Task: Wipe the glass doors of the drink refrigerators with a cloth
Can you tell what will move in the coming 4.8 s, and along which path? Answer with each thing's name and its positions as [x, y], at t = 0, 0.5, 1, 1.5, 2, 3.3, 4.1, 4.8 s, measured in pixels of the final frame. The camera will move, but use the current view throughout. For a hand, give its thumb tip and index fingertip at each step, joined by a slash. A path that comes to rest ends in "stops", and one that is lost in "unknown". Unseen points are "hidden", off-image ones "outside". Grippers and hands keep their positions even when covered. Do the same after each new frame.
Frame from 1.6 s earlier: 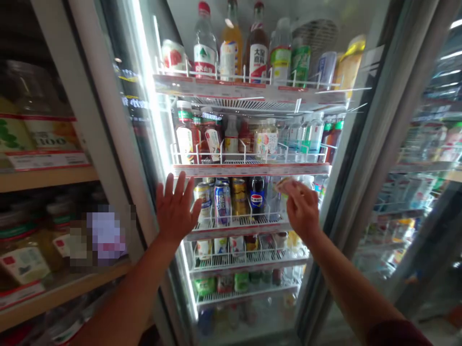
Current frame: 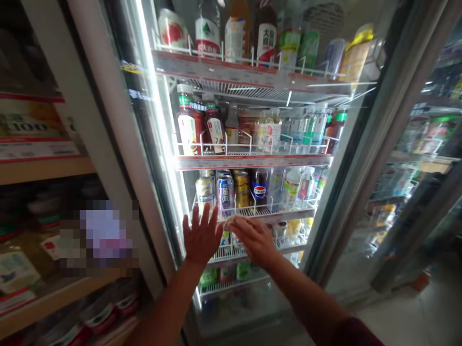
small beige cloth: [230, 224] [277, 203] [320, 190] [319, 188] [290, 195] [256, 219] [266, 219] [314, 187]
right hand: [245, 231]/[232, 221] [287, 214]/[281, 202] [319, 204]/[324, 193] [319, 201]/[322, 192] [296, 209]/[298, 198] [268, 227]/[263, 217] [278, 225]/[273, 216] [316, 200]/[318, 191]

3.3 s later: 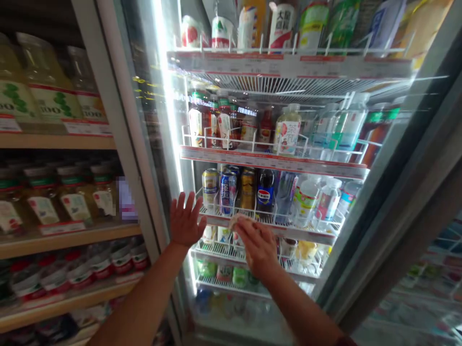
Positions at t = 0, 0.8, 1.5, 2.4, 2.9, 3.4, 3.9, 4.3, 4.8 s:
small beige cloth: [237, 222] [251, 226] [323, 204] [275, 199] [263, 210] [241, 230] [235, 232] [229, 238] [263, 217]
right hand: [251, 235]/[242, 221] [265, 238]/[256, 225] [323, 223]/[325, 210] [277, 221]/[277, 205] [269, 231]/[264, 216] [257, 240]/[247, 228] [249, 242]/[235, 229] [243, 247]/[229, 235] [275, 235]/[266, 223]

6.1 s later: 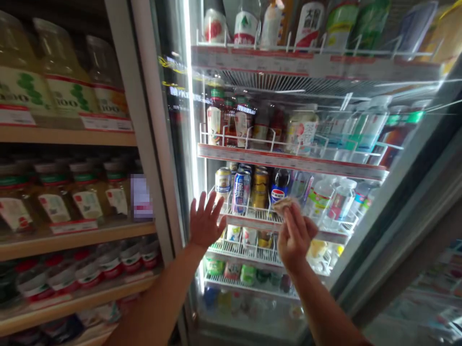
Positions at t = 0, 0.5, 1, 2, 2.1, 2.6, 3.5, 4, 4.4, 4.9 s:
small beige cloth: [283, 206] [218, 217] [217, 214] [227, 185] [213, 165] [215, 173] [202, 188] [213, 209] [215, 206] [247, 216]
left hand: [225, 214]/[223, 199] [223, 239]/[226, 227] [226, 227]/[229, 212] [225, 202]/[237, 192] [216, 188]/[222, 175] [219, 197]/[226, 182] [213, 201]/[216, 190] [220, 218]/[223, 213] [223, 217]/[228, 212] [248, 232]/[256, 228]
right hand: [285, 223]/[286, 211] [240, 247]/[236, 227] [305, 239]/[317, 225] [304, 240]/[317, 225] [304, 240]/[316, 225] [304, 241]/[318, 228] [309, 250]/[328, 233] [309, 252]/[333, 234] [307, 244]/[319, 231] [257, 241]/[254, 222]

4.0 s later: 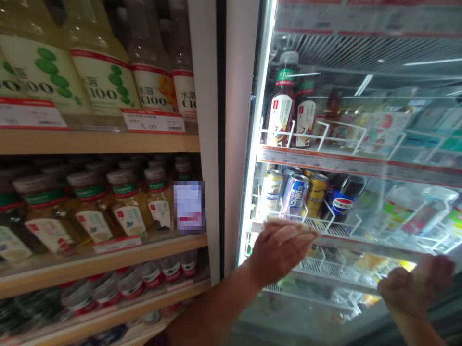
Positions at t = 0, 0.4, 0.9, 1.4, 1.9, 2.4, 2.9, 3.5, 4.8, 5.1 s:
small beige cloth: [289, 227] [294, 224] [337, 238] [357, 242] [388, 243] [457, 226] outside [419, 255] [367, 193] outside
left hand: [302, 241]/[311, 236] [307, 239]/[319, 235] [343, 260]/[358, 258] [295, 238]/[314, 228] [288, 230]/[303, 220] [288, 230]/[305, 221] [289, 229]/[304, 218] [289, 229]/[305, 220] stops
right hand: [395, 275]/[427, 255] [396, 267]/[426, 257] [352, 270]/[365, 253] [374, 255]/[382, 238] [397, 256]/[399, 239] [459, 249]/outside outside [417, 264]/[438, 250] [363, 204]/[390, 183] [434, 163]/outside

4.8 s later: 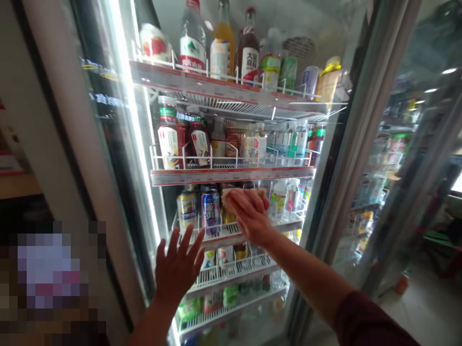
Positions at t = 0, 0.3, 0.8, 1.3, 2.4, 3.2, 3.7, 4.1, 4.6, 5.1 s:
small beige cloth: [232, 198] [255, 149] [209, 161] [205, 105] [260, 117] [285, 174] [285, 169] [280, 185] [274, 203] [242, 215]
left hand: [202, 247]/[204, 232] [202, 247]/[204, 232] [200, 245]/[202, 231] [189, 187]/[166, 157] [186, 188]/[166, 159] [188, 185]/[154, 158] [191, 185]/[159, 158] [273, 215]/[294, 200] [258, 211]/[284, 201] [225, 221]/[248, 211]
right hand: [239, 205]/[233, 189] [257, 171]/[257, 148] [230, 165]/[212, 147] [220, 122]/[199, 100] [272, 127]/[264, 108] [298, 176]/[285, 168] [289, 183]/[287, 171] [285, 212]/[288, 198] [301, 210]/[307, 196] [301, 211]/[306, 198]

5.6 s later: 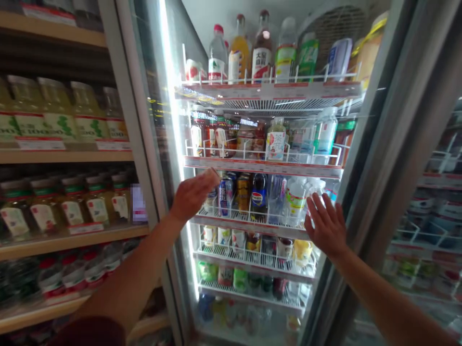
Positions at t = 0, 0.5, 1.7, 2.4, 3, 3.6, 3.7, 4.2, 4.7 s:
small beige cloth: [212, 178] [204, 148] hidden [258, 155] [292, 172] [257, 178] [229, 150] [251, 170] [259, 157]
left hand: [209, 192]/[220, 183] [212, 172]/[220, 153] unknown

